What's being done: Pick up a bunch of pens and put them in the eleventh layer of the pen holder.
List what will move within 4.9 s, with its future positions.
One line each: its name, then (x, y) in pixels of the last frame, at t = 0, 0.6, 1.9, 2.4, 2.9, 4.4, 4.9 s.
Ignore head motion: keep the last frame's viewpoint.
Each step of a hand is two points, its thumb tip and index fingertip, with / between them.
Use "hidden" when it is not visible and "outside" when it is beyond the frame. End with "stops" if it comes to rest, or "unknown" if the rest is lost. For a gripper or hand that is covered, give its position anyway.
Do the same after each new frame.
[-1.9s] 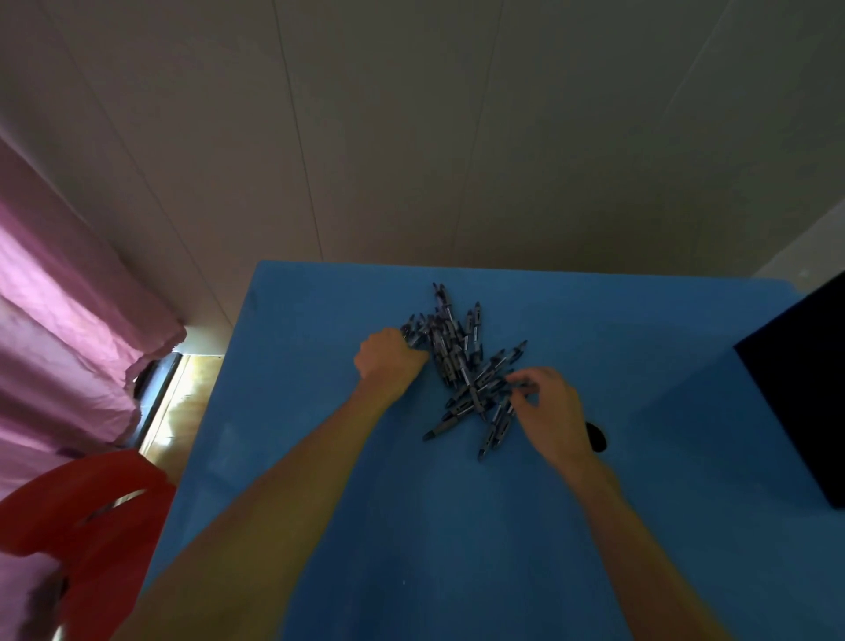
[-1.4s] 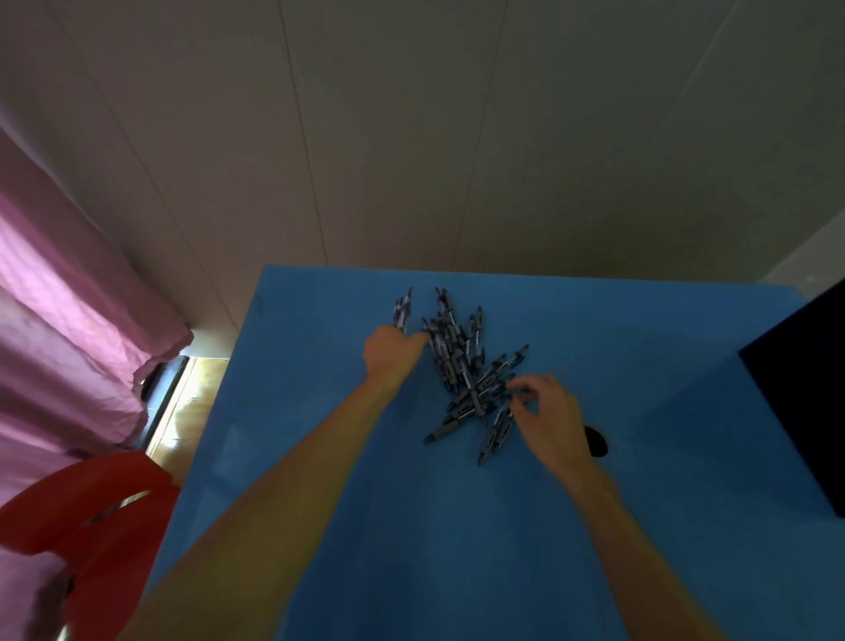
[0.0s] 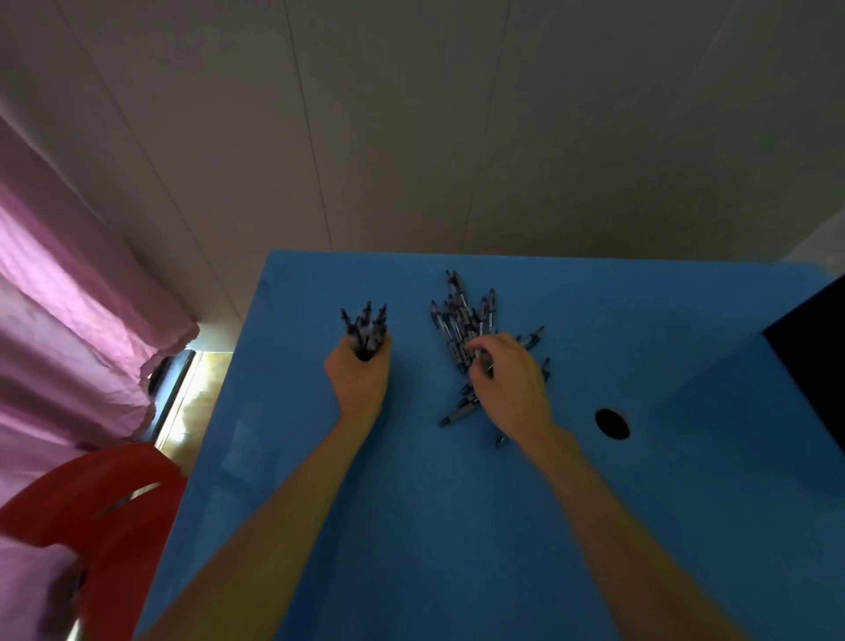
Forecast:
bunch of black gel pens: (366, 332) (427, 310) outside outside outside outside outside
left hand: (383, 336)/(363, 360) (431, 342)/(426, 356) outside outside outside outside outside
right hand: (478, 359)/(470, 342) (539, 366)/(534, 348) outside outside outside outside outside

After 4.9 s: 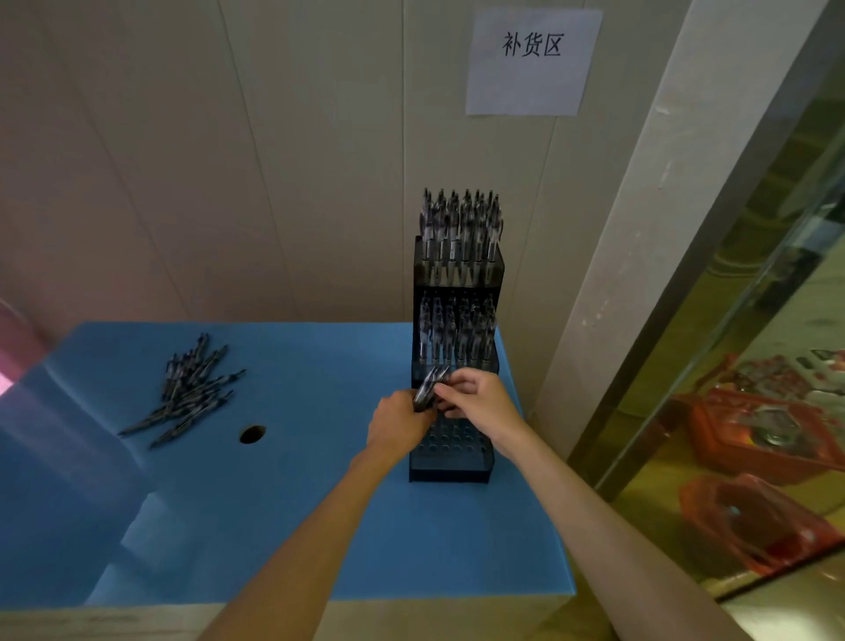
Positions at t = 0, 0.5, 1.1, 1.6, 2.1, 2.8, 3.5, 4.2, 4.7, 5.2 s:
bunch of black gel pens: (428, 389) (408, 392) (401, 382) (406, 386) (420, 381) (440, 386) (411, 385) (407, 391) (409, 390) (397, 400)
black gel pen: (438, 381) (478, 379) (471, 398) (470, 403) hidden hidden hidden hidden hidden hidden
black gel pen: hidden hidden hidden hidden hidden (456, 376) (490, 401) (484, 407) hidden hidden
left hand: (430, 408)/(425, 420) (408, 413)/(396, 422) (399, 404)/(388, 413) (405, 407)/(393, 416) (421, 404)/(407, 411) (448, 400)/(440, 414) (413, 406)/(393, 413) (407, 411)/(388, 417) (410, 408)/(390, 414) (402, 419)/(382, 424)
right hand: (437, 387)/(438, 387) (487, 362)/(487, 360) (471, 384)/(481, 398) (470, 403)/(487, 419) (479, 391)/(477, 399) (462, 377)/(457, 374) (489, 388)/(496, 397) (482, 406)/(501, 421) (452, 405)/(452, 413) (431, 383)/(426, 386)

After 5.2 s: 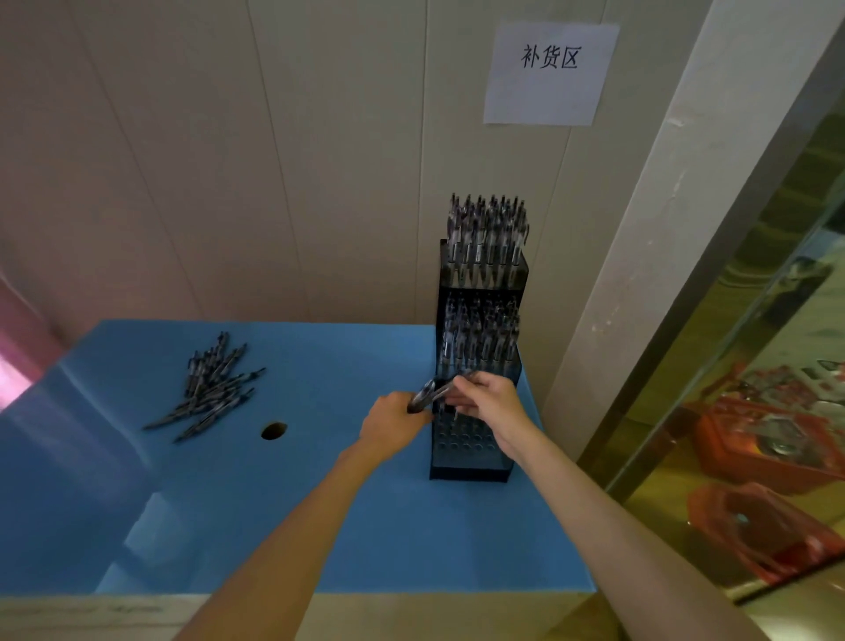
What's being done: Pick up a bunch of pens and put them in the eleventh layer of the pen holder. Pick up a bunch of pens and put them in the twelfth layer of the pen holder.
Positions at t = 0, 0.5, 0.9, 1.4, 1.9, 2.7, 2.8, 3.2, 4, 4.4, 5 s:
bunch of black gel pens: (422, 398) (408, 385) (402, 387) (407, 392) hidden hidden hidden hidden hidden hidden hidden
black gel pen: (446, 389) (456, 401) (447, 408) (443, 415) (443, 415) (443, 415) (443, 415) (443, 415) (443, 415) hidden hidden
black gel pen: hidden hidden hidden hidden (436, 392) (464, 403) (463, 404) (459, 416) (458, 419) hidden hidden
left hand: (427, 416)/(409, 421) (407, 405)/(389, 411) (403, 407)/(384, 411) (407, 412)/(387, 414) (431, 411)/(419, 419) (416, 400)/(415, 392) (417, 400)/(416, 391) (415, 400)/(415, 392) (421, 407)/(420, 397) (366, 415)/(360, 390) (125, 468)/(124, 434)
right hand: (457, 381)/(451, 384) (459, 383)/(466, 395) (447, 395)/(455, 405) (446, 417)/(454, 430) (437, 387)/(434, 390) (468, 390)/(479, 405) (463, 394)/(474, 405) (459, 406)/(477, 421) (463, 417)/(469, 432) (399, 411)/(398, 398) (204, 447)/(214, 414)

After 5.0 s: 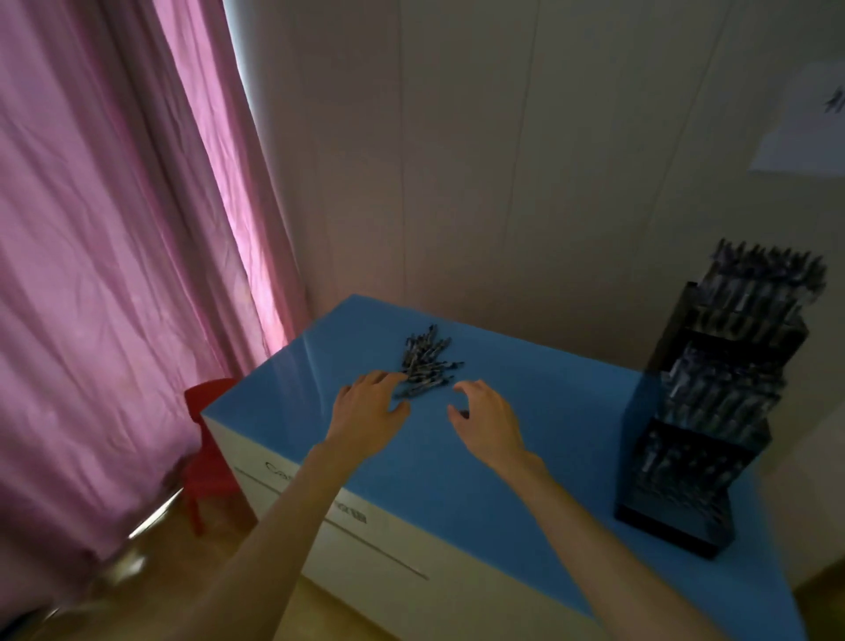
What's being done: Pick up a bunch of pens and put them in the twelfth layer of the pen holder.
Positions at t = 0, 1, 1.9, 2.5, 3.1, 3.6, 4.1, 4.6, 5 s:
left hand: (405, 396)/(403, 372) (344, 332)/(349, 327) (404, 345)/(387, 352) (393, 344)/(391, 348) (415, 348)/(400, 351) (400, 344)/(395, 347) (421, 360)/(397, 359) (399, 340)/(395, 347) (413, 343)/(399, 345)
right hand: (450, 402)/(457, 380) (391, 348)/(398, 342) (419, 351)/(421, 349) (426, 359)/(427, 356) (436, 363)/(438, 360) (437, 362)/(438, 359) (432, 361)/(433, 358) (433, 364)/(433, 361) (437, 367)/(438, 364)

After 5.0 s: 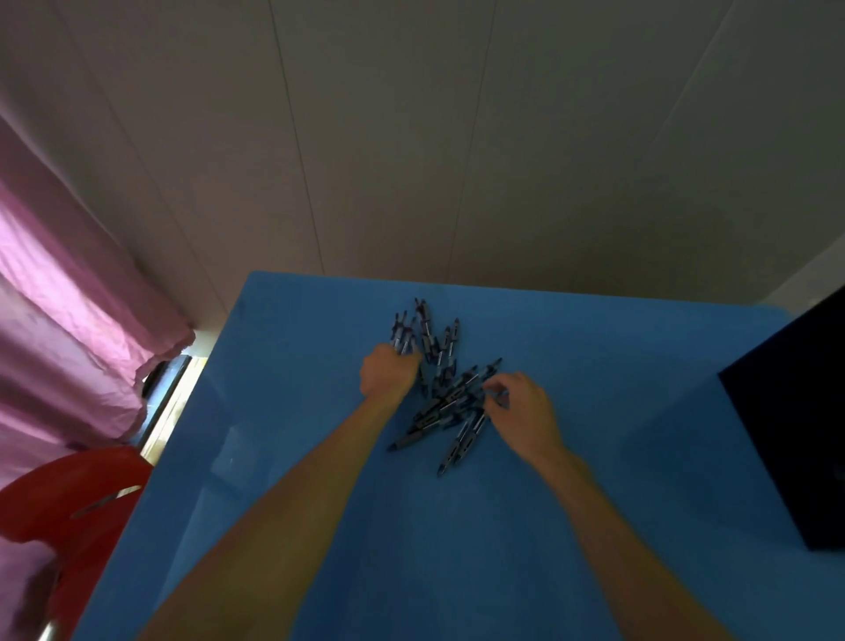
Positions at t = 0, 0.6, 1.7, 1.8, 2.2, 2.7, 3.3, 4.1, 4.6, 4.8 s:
bunch of black gel pens: (401, 336) (384, 314) (418, 313) (415, 315) (368, 328) (338, 352) (344, 358) (389, 383) (645, 485) (817, 578)
left hand: (414, 352)/(399, 367) (391, 338)/(385, 342) (432, 337)/(409, 344) (421, 339)/(404, 346) (379, 350)/(370, 360) (363, 345)/(351, 371) (362, 356)/(373, 374) (404, 417)/(390, 422) (632, 537)/(600, 530) (795, 633)/(763, 626)
right hand: (488, 396)/(484, 387) (488, 392)/(484, 385) (491, 392)/(485, 386) (491, 391)/(486, 386) (464, 392)/(459, 384) (435, 397)/(430, 385) (444, 399)/(440, 385) (514, 448)/(508, 432) (782, 634)/(770, 602) outside

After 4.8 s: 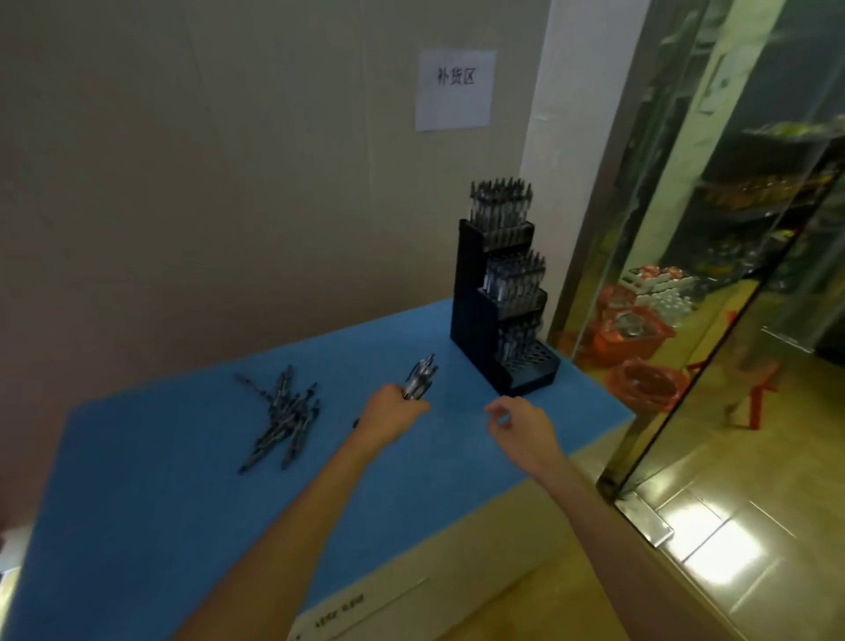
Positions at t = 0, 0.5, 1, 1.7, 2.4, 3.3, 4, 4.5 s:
bunch of black gel pens: (419, 379) (553, 368) (548, 357) (526, 337) (496, 338) (493, 336) (509, 339) (503, 341)
black gel pen: hidden hidden hidden hidden (546, 320) (523, 345) hidden hidden
left hand: (426, 408)/(408, 409) (560, 399)/(545, 399) (557, 383)/(546, 383) (533, 354)/(528, 362) (500, 354)/(500, 363) (497, 351)/(497, 358) (510, 349)/(510, 355) (502, 356)/(504, 361)
right hand: (492, 418)/(488, 411) (622, 402)/(613, 397) (593, 366)/(584, 366) (542, 330)/(545, 338) (549, 303)/(550, 308) (519, 341)/(534, 347) (524, 328)/(522, 327) (545, 299)/(542, 303)

